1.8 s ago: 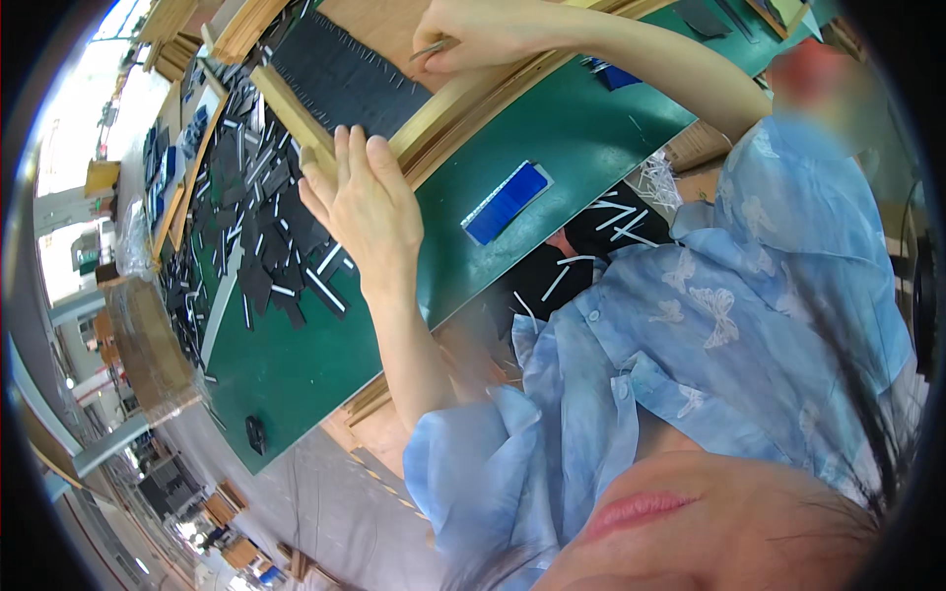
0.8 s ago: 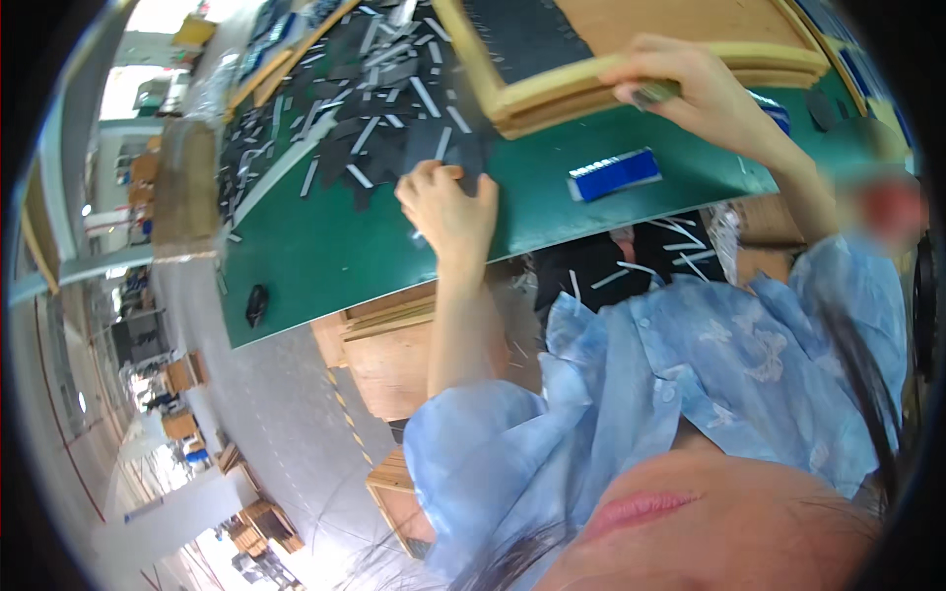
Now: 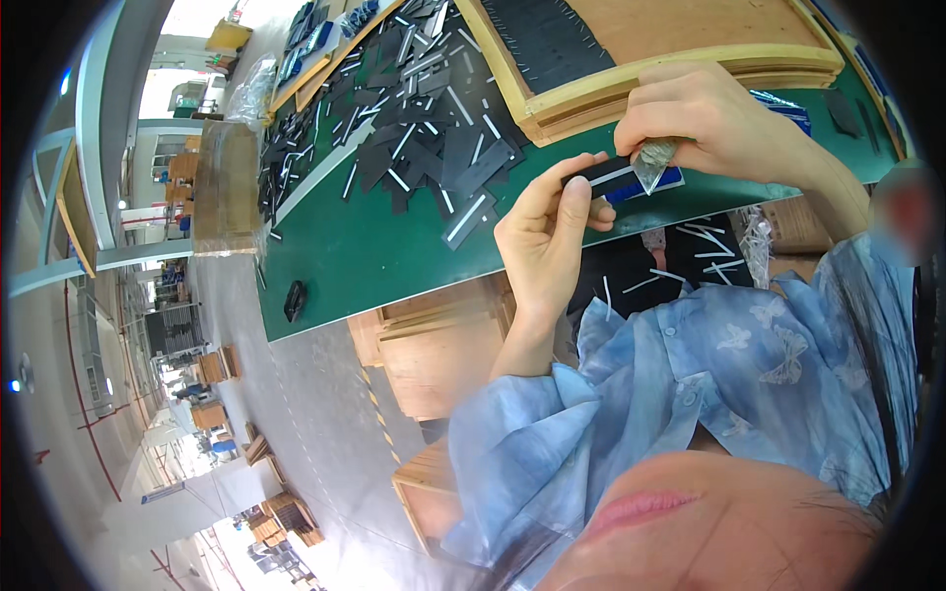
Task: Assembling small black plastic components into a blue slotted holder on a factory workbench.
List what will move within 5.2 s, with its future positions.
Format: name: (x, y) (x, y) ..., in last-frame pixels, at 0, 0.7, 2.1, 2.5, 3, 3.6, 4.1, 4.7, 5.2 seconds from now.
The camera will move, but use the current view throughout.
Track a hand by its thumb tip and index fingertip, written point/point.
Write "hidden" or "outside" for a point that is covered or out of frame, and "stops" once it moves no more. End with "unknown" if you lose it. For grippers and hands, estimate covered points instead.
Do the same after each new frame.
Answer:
small tape-wrapped blade: (652, 160) (709, 239) (724, 182) (725, 185) (722, 178) (717, 174) (702, 157) (683, 137) (695, 129)
black rectangular card: (603, 177) (539, 183) (625, 176) (628, 177) (640, 174) (645, 182) (635, 185) (634, 187) (639, 141)
blue slotted strip: (645, 185) (645, 185) (642, 189) (643, 190) (644, 189) (640, 188) (632, 190) (630, 192) (638, 149)
left hand: (578, 178)/(580, 155) (501, 198)/(503, 179) (534, 190)/(593, 174) (537, 190)/(595, 176) (589, 182)/(606, 175) (589, 183)/(602, 174) (586, 181)/(602, 172) (602, 183)/(607, 171) (578, 140)/(602, 130)
right hand: (657, 159)/(640, 140) (705, 236)/(694, 228) (696, 193)/(689, 163) (701, 193)/(692, 164) (698, 194)/(684, 163) (691, 199)/(681, 167) unknown

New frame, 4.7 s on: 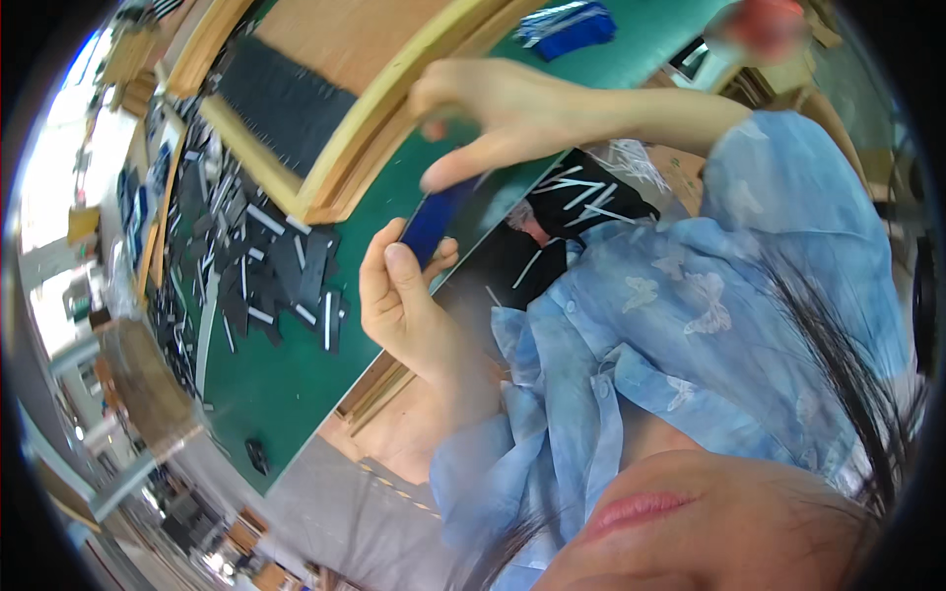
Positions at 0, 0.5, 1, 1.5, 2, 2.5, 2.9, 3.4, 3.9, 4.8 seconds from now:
small tape-wrapped blade: (455, 130) (454, 119) hidden hidden hidden (364, 205) (451, 186) (540, 174) (500, 150) (532, 156)
black rectangular card: (435, 216) (409, 170) (290, 3) (282, 12) hidden hidden hidden hidden hidden hidden
black rectangular card: hidden hidden hidden hidden (330, 321) (336, 248) (361, 253) (361, 274) (372, 260) (431, 206)
blue slotted strip: (438, 220) (411, 174) hidden hidden hidden hidden hidden hidden hidden hidden
blue slotted strip: hidden hidden (449, 194) (449, 194) (449, 194) (449, 194) (449, 194) (449, 194) (449, 194) (448, 213)
thin white backing strip: hidden hidden hidden hidden (329, 323) (339, 249) hidden hidden hidden hidden
left hand: (394, 243)/(399, 219) (345, 218)/(368, 184) (329, 266)/(320, 250) (334, 273)/(324, 259) (335, 337)/(318, 337) (378, 274)/(348, 272) (357, 276)/(360, 248) (334, 313)/(322, 296) (338, 317)/(342, 284) (345, 289)/(392, 228)
right hand: (448, 182)/(445, 135) (429, 184)/(384, 158) outside outside (263, 21)/(250, 13) (366, 244)/(356, 225) (372, 222)/(325, 232) (526, 199)/(507, 200) (504, 164)/(464, 152) (504, 183)/(456, 169)

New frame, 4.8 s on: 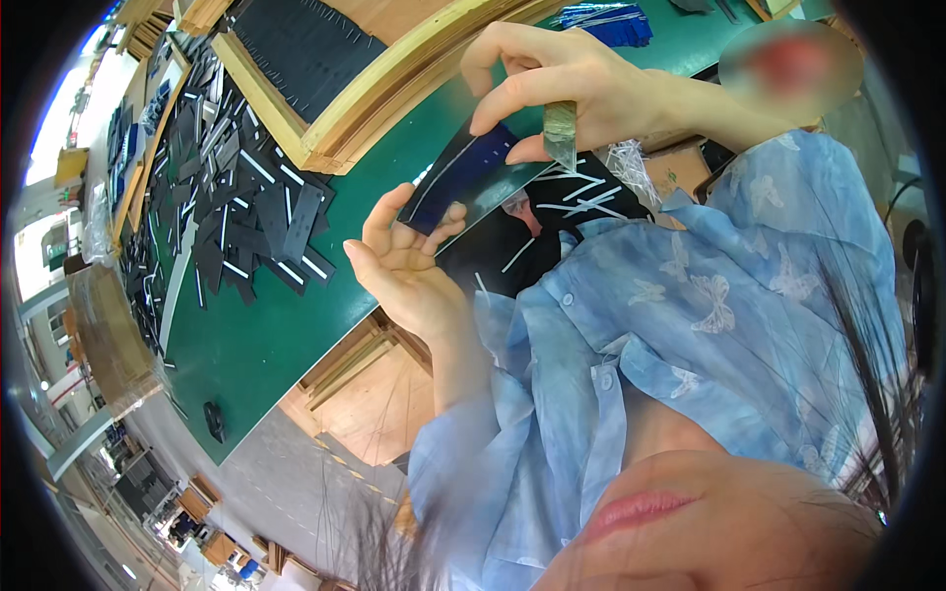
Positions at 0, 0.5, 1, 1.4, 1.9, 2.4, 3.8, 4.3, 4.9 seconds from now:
small tape-wrapped blade: (560, 133) (564, 131) (567, 130) (576, 110) (566, 119) (555, 129) (544, 124) (534, 100) (513, 57)
black rectangular card: (440, 171) (442, 173) (446, 170) (455, 162) (436, 171) (442, 174) (464, 164) (457, 168) (439, 149)
blue slotted strip: (461, 179) (463, 181) (467, 178) (468, 177) (447, 187) (455, 187) (468, 168) (460, 174) (446, 154)
left hand: (337, 247)/(393, 190) (343, 249)/(405, 191) (347, 245)/(406, 187) (360, 231)/(414, 184) (353, 230)/(423, 176) (350, 238)/(408, 187) unknown
right hand: (524, 156)/(482, 131) (530, 159)/(491, 128) (535, 161)/(494, 127) (532, 149)/(493, 115) (530, 140)/(488, 111) (521, 174)/(477, 134) (515, 164)/(487, 134) (507, 152)/(475, 110) (467, 104)/(480, 89)

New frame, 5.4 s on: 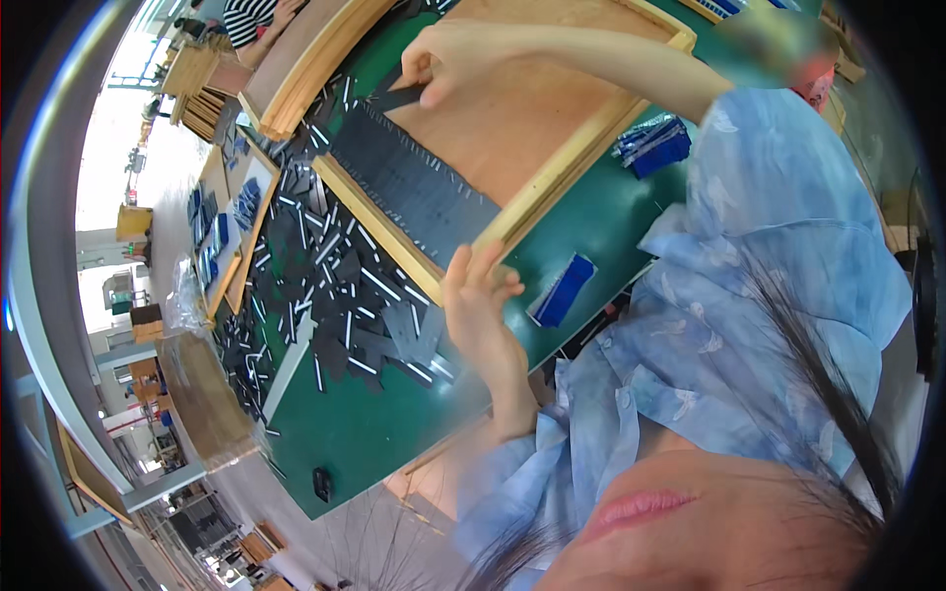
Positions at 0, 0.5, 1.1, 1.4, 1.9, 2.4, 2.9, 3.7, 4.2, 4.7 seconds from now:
small tape-wrapped blade: hidden hidden hidden (478, 130) (527, 304) (616, 325) (601, 258) (616, 269) (609, 263) (604, 264)
black rectangular card: hidden hidden (419, 342) (402, 334) (498, 305) (486, 317) (489, 320) (535, 291) (542, 287) (552, 295)
left hand: (460, 283)/(473, 247) (439, 313)/(431, 294) (430, 347)/(409, 345) (416, 364)/(405, 366) (479, 313)/(479, 288) (450, 349)/(449, 328) (447, 360)/(458, 332) (461, 347)/(505, 307) (499, 322)/(514, 300) unknown
right hand: (434, 107)/(419, 92) (409, 71)/(396, 62) (402, 84)/(389, 67) (468, 180)/(456, 166) (538, 306)/(492, 288) (612, 312)/(596, 310) (598, 262)/(573, 258) (593, 283)/(567, 268) (589, 281)/(568, 268) (586, 290)/(568, 273)

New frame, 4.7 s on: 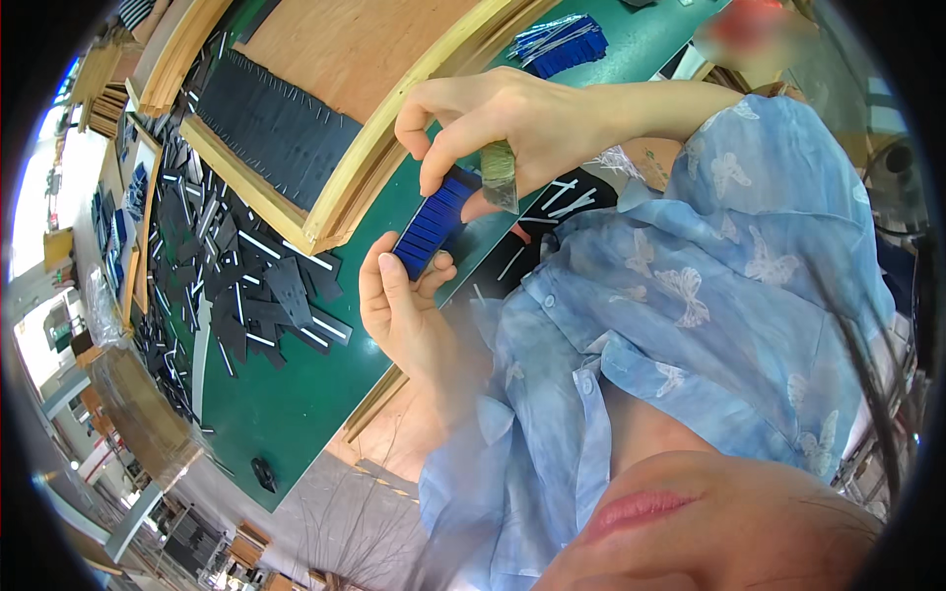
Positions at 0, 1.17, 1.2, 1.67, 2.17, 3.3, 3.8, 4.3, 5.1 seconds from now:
small tape-wrapped blade: (500, 174) (458, 136) (454, 136) (460, 127) hidden hidden (387, 249) (461, 223) (537, 201)
black rectangular card: (435, 220) (442, 223) (441, 222) (423, 218) (273, 8) hidden hidden hidden hidden
black rectangular card: hidden hidden hidden hidden hidden (293, 315) (347, 312) (375, 248) (377, 270)
thin white backing strip: hidden hidden hidden hidden hidden hidden (339, 310) (370, 253) (572, 240)
right hand: (480, 210)/(452, 190) (454, 196)/(424, 154) (446, 203)/(419, 156) (446, 185)/(444, 170) (317, 10)/outside (272, 17)/(265, 7) (403, 304)/(330, 285) (429, 254)/(407, 238) (526, 213)/(514, 198)

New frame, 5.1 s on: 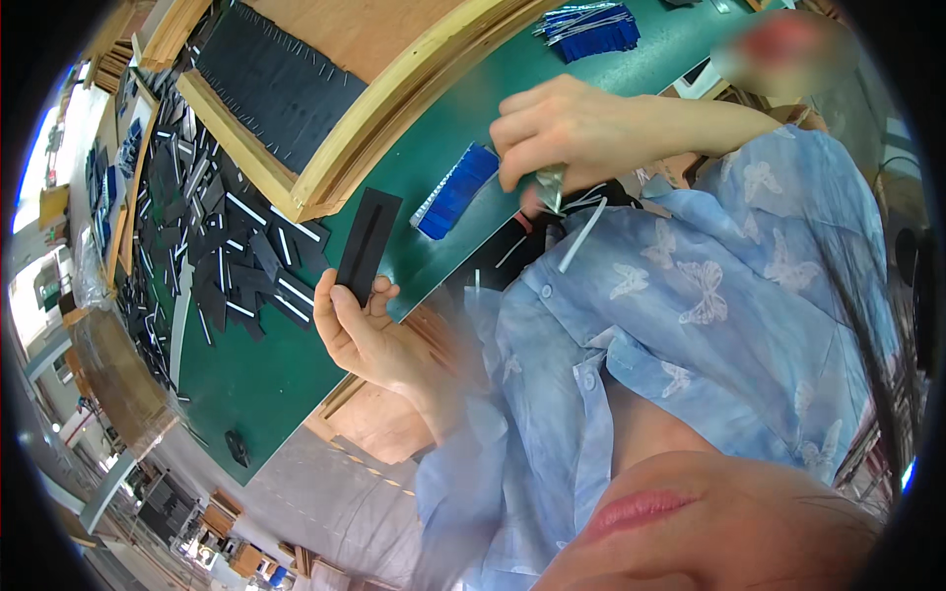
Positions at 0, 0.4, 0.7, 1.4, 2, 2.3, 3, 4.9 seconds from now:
small tape-wrapped blade: (550, 188) (502, 156) (508, 170) (524, 155) (527, 181) (529, 194) (534, 170) (519, 166)
black rectangular card: (368, 245) (370, 245) (369, 246) (412, 209) (357, 263) (413, 219) (429, 208) (446, 220)
blue slotted strip: (457, 192) (453, 197) (456, 200) (447, 206) (450, 198) (448, 234) (452, 217) (444, 225)
left hand: (334, 292)/(330, 267) (333, 295)/(333, 268) (328, 301)/(338, 267) (327, 293)/(378, 230) (305, 348)/(333, 286) (319, 313)/(371, 244) (335, 300)/(395, 229) (381, 251)/(399, 226)
right hand: (537, 199)/(526, 181) (501, 176)/(475, 156) (511, 163)/(486, 156) (501, 173)/(475, 163) (505, 165)/(473, 159) (503, 193)/(481, 193) (504, 188)/(480, 175) (495, 216)/(463, 193)

